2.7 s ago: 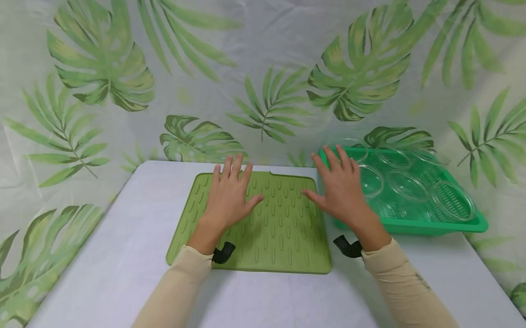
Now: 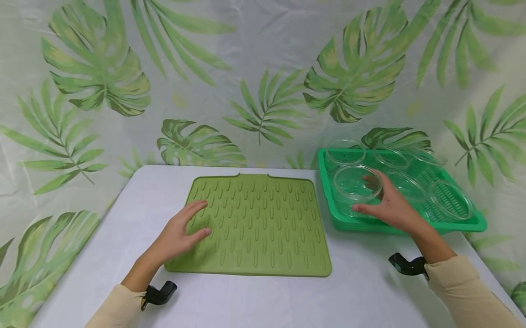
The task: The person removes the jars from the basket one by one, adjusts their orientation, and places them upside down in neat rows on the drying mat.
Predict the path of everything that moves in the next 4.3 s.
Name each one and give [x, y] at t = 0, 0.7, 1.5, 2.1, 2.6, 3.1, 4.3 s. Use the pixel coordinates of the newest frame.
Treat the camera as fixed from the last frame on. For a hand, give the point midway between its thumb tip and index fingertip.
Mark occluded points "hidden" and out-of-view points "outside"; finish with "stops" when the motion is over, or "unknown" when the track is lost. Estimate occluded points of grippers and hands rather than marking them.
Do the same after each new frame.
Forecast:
clear plastic jar: [355, 192] [370, 177] [371, 167] [340, 164] [308, 166] [292, 173] [264, 198]
left hand: [213, 215] [206, 213] [210, 209] [221, 205] [229, 200] [238, 196] [254, 195]
right hand: [364, 186] [380, 171] [380, 160] [346, 156] [314, 159] [295, 171] [259, 198]

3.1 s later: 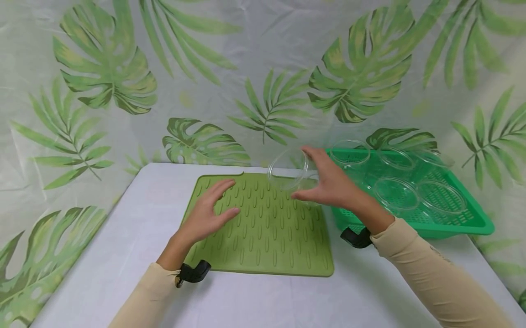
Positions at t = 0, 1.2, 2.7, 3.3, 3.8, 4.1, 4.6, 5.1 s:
clear plastic jar: [296, 172] [268, 197] [265, 201] [265, 194] [263, 195] [267, 203] [290, 202] [311, 195]
left hand: [242, 194] [258, 193] [245, 197] [244, 189] [243, 191] [242, 209] [211, 236] [201, 242]
right hand: [299, 171] [263, 197] [284, 197] [287, 189] [288, 186] [290, 192] [309, 192] [330, 185]

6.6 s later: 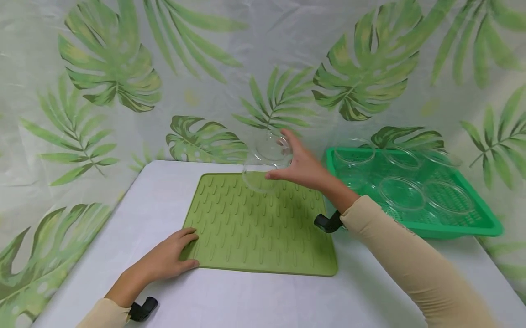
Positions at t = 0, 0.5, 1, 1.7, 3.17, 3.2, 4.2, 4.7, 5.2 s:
clear plastic jar: [266, 161] [248, 165] [230, 169] [215, 168] [214, 176] stops
right hand: [276, 151] [256, 154] [237, 159] [221, 161] [224, 166] [224, 166] [229, 167] [238, 159] [296, 155]

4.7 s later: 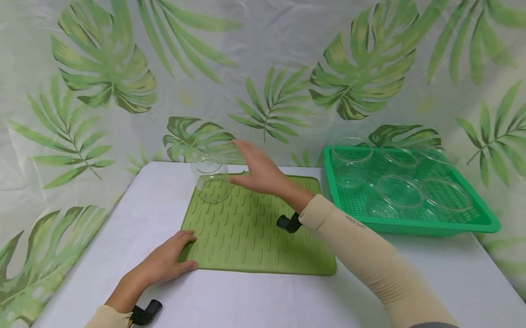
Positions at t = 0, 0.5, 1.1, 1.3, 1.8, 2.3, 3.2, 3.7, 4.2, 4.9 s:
clear plastic jar: [351, 162] [351, 162] [351, 162] [351, 162] [351, 162] [351, 162] [358, 148] [378, 141] [377, 137] [341, 139]
right hand: [236, 159] [294, 154] [369, 130] [372, 138] [366, 149] [361, 153] [366, 138] [385, 129] [381, 123] [347, 132]

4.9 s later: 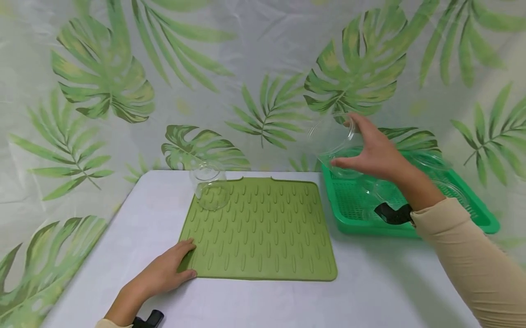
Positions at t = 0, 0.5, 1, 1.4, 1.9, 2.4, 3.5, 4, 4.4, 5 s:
clear plastic jar: [334, 144] [318, 155] [305, 163] [302, 163] [302, 164] [292, 171] [272, 204] [276, 210] stops
left hand: [201, 257] [201, 257] [200, 257] [201, 257] [202, 256] [231, 220] [272, 201] [275, 208] [276, 211] [267, 212]
right hand: [341, 136] [323, 149] [310, 156] [305, 156] [305, 159] [294, 170] [277, 205] [279, 211] [277, 214] [292, 211]

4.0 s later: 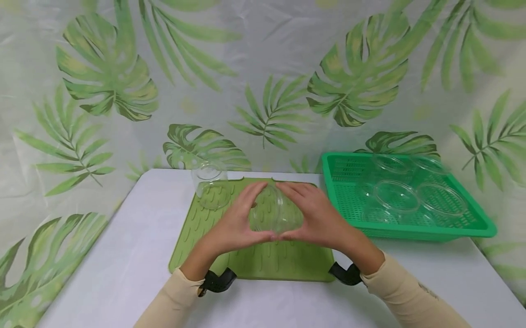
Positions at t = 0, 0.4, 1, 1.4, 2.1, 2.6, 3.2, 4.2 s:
clear plastic jar: [278, 210] [277, 214] [280, 212] [285, 206] [286, 194] [282, 198] [290, 205] [330, 202]
left hand: [277, 208] [278, 211] [270, 212] [263, 204] [263, 194] [261, 200] [243, 230] [196, 249]
right hand: [281, 211] [279, 214] [294, 212] [304, 199] [307, 190] [306, 188] [303, 200] [343, 200]

